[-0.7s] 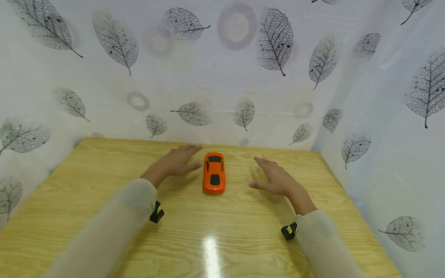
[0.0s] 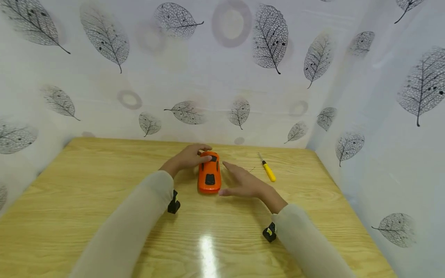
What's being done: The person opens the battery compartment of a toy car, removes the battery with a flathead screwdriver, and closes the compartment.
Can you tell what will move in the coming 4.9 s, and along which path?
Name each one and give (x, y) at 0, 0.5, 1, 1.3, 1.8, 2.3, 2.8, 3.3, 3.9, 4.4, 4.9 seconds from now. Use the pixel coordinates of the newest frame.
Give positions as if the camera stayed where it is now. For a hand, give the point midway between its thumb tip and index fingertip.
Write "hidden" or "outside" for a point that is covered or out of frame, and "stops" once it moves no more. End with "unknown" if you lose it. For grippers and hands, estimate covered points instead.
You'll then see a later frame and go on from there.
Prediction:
left hand: (211, 154) (209, 156) (206, 156) (201, 158) (195, 157) (194, 151) (195, 155) (193, 158) (190, 165) stops
right hand: (220, 176) (216, 177) (217, 176) (223, 176) (226, 175) (220, 180) (219, 179) (225, 174) (228, 172) stops

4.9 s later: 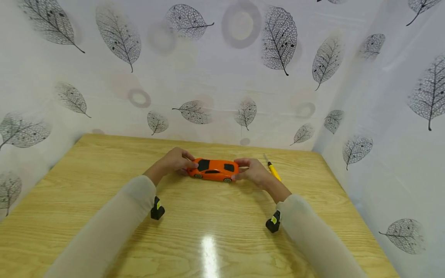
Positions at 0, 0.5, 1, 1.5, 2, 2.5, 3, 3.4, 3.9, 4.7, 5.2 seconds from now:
orange toy car: (213, 170) (213, 174) (215, 180) (215, 187) (214, 195) stops
left hand: (195, 164) (195, 170) (195, 176) (194, 183) (193, 191) (194, 191) (196, 192) (195, 195) stops
right hand: (232, 170) (233, 173) (235, 179) (235, 187) (236, 195) (236, 195) (232, 196) (232, 195) stops

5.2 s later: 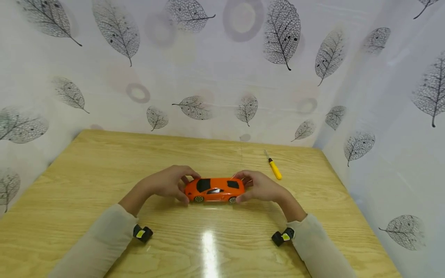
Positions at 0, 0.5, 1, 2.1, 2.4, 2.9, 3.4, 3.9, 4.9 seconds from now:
orange toy car: (214, 190) (214, 185) (215, 183) (215, 178) (215, 178) (215, 177) (214, 178) (215, 176) (215, 164)
left hand: (194, 191) (192, 188) (193, 186) (194, 180) (192, 178) (190, 176) (190, 176) (189, 174) (189, 159)
right hand: (234, 189) (235, 185) (235, 182) (239, 180) (239, 179) (238, 178) (237, 180) (238, 177) (243, 163)

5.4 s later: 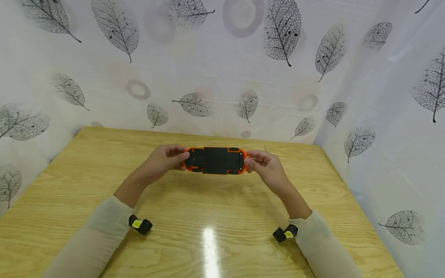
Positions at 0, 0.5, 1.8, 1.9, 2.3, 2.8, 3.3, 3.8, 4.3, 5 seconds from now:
orange toy car: (216, 161) (214, 163) (213, 175) stops
left hand: (188, 155) (188, 159) (188, 169) (188, 170) (188, 171) (189, 170) (188, 169) (189, 169) (189, 169) (190, 165)
right hand: (245, 157) (242, 160) (240, 176) (239, 176) (239, 177) (239, 179) (240, 177) (236, 167) (223, 164) (218, 170)

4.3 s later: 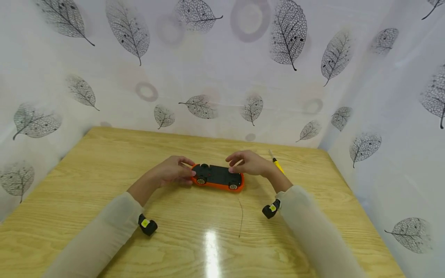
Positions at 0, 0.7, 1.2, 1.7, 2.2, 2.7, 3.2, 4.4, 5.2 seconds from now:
left hand: (195, 170) (195, 166) (198, 159) (199, 155) (196, 164) (202, 171) (204, 166) (208, 166) (208, 167)
right hand: (227, 166) (222, 171) (224, 174) (224, 172) (219, 167) (218, 168) (222, 169) (226, 171) (227, 169)

